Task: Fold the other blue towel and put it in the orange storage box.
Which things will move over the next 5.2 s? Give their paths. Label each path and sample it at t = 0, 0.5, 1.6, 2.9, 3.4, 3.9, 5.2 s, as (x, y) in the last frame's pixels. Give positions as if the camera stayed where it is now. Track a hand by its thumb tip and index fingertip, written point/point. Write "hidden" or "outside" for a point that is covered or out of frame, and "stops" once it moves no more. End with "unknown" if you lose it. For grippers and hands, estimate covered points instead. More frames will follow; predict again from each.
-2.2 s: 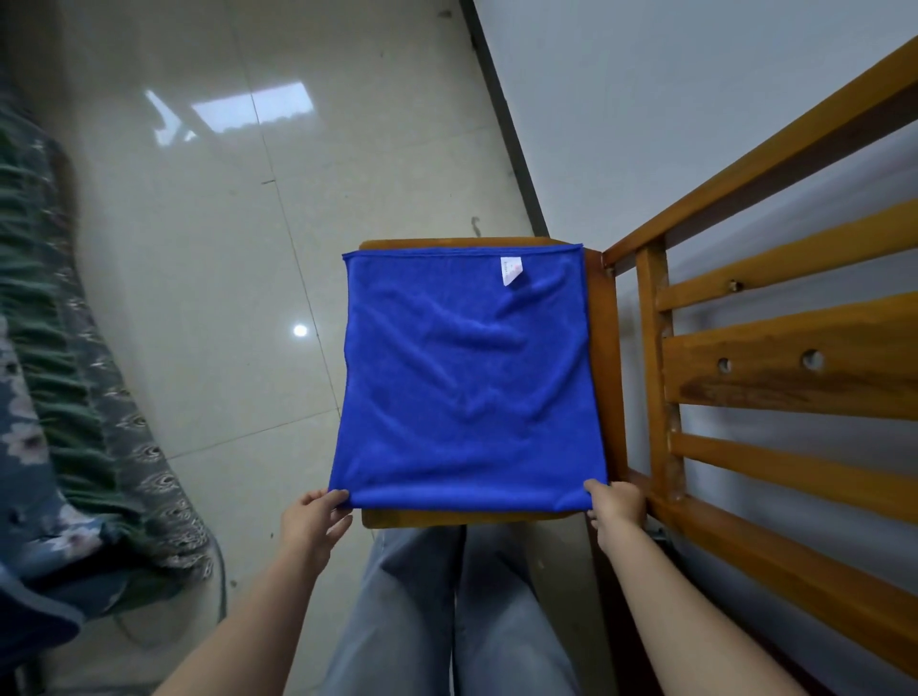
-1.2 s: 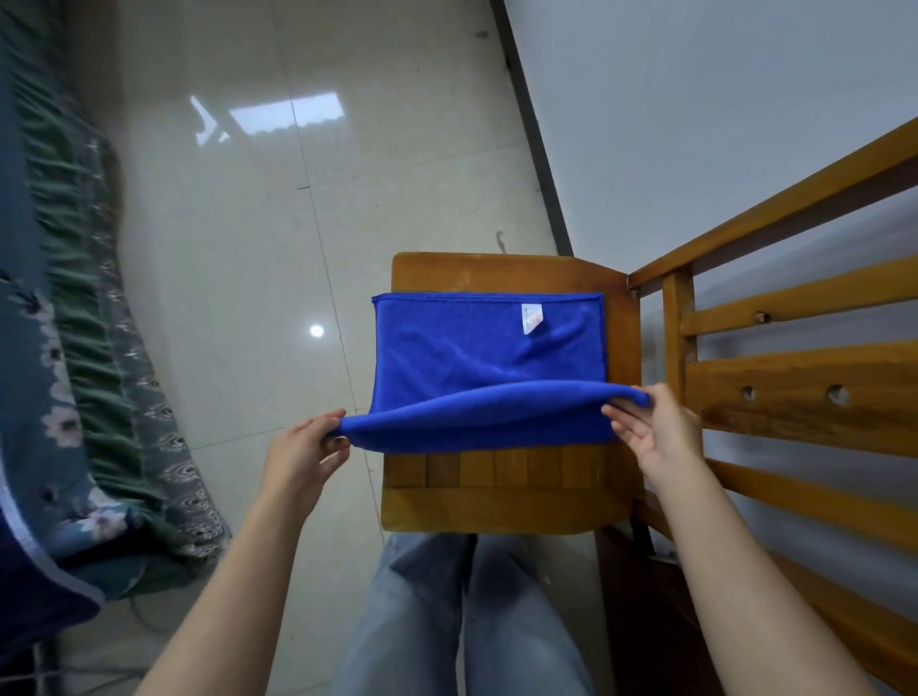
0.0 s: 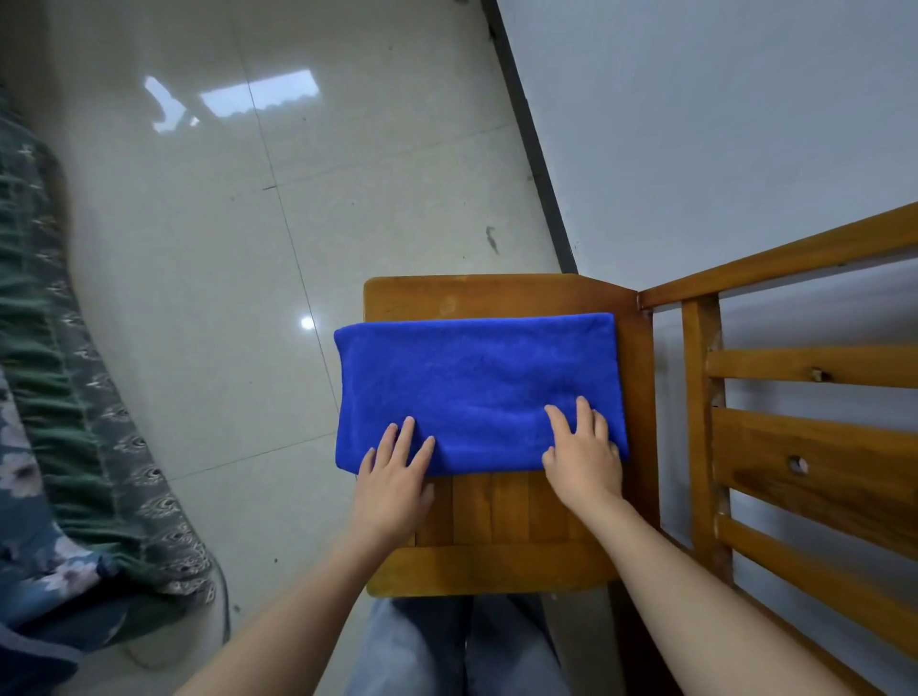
blue towel: (480, 393) (487, 403) (467, 408) (456, 418) (460, 428) (464, 523) hidden
left hand: (435, 470)/(431, 423) (402, 482)/(396, 433) (409, 496)/(401, 448) (445, 422)/(418, 376) (446, 526)/(442, 453) (418, 589)/(448, 544) unknown
right hand: (549, 440)/(554, 396) (603, 448)/(636, 433) (444, 444)/(457, 438) (470, 425)/(488, 370) (486, 506)/(492, 448) (501, 575)/(493, 559) unknown

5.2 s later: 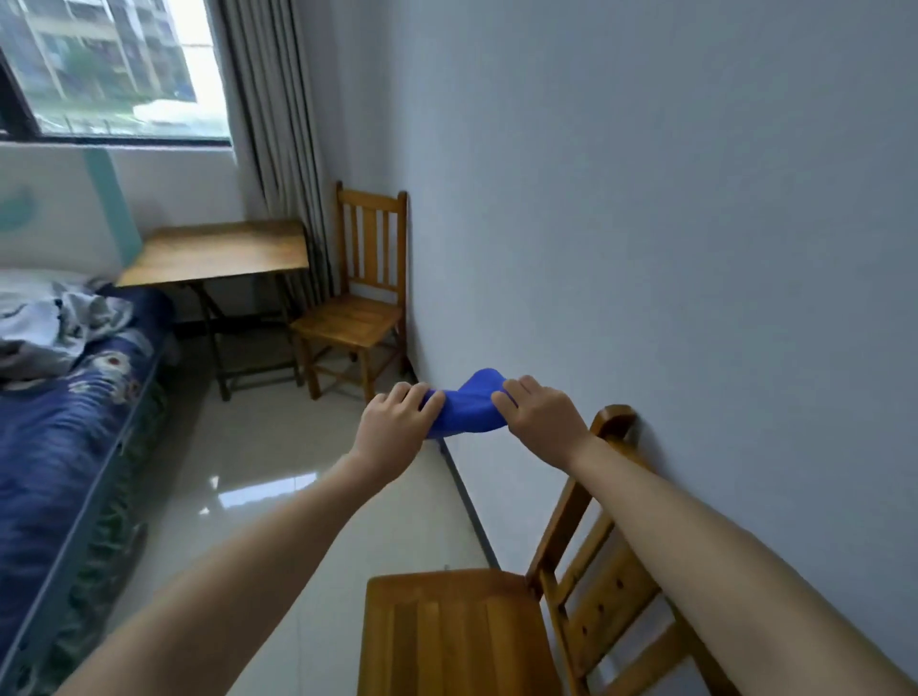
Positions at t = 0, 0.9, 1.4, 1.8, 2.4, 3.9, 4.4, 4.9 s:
blue towel: (468, 406) (425, 373) outside outside outside (136, 288) (44, 281) outside
left hand: (409, 442)/(431, 398) (371, 374)/(384, 327) outside unknown
right hand: (536, 416)/(511, 400) (482, 346)/(472, 317) outside outside outside (175, 272)/(155, 262) (77, 270)/(52, 254) (20, 272)/outside

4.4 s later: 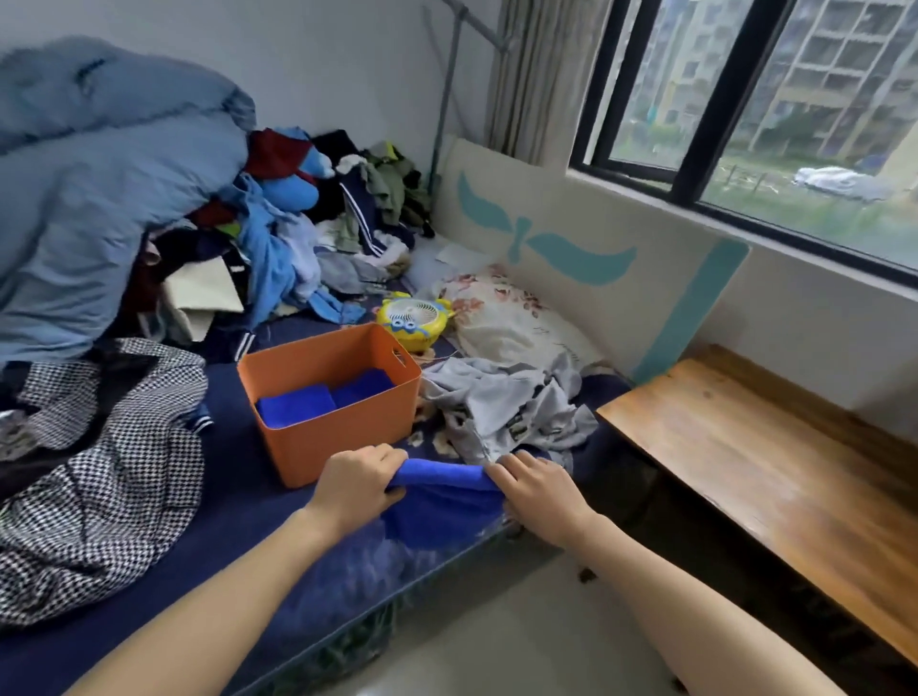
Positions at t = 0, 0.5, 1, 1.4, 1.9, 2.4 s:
blue towel: (443, 501) (440, 417) (383, 347) (351, 322) (358, 334) (352, 342)
left hand: (389, 502)/(398, 477) (399, 428)/(401, 406) (349, 363)/(348, 335) (319, 324)/(316, 315) (329, 329)/(325, 333) (324, 346)/(319, 343)
right hand: (501, 500)/(488, 471) (484, 408)/(469, 388) (423, 338)/(408, 328) (384, 307)/(372, 308) (381, 312)/(366, 311) (377, 326)/(364, 324)

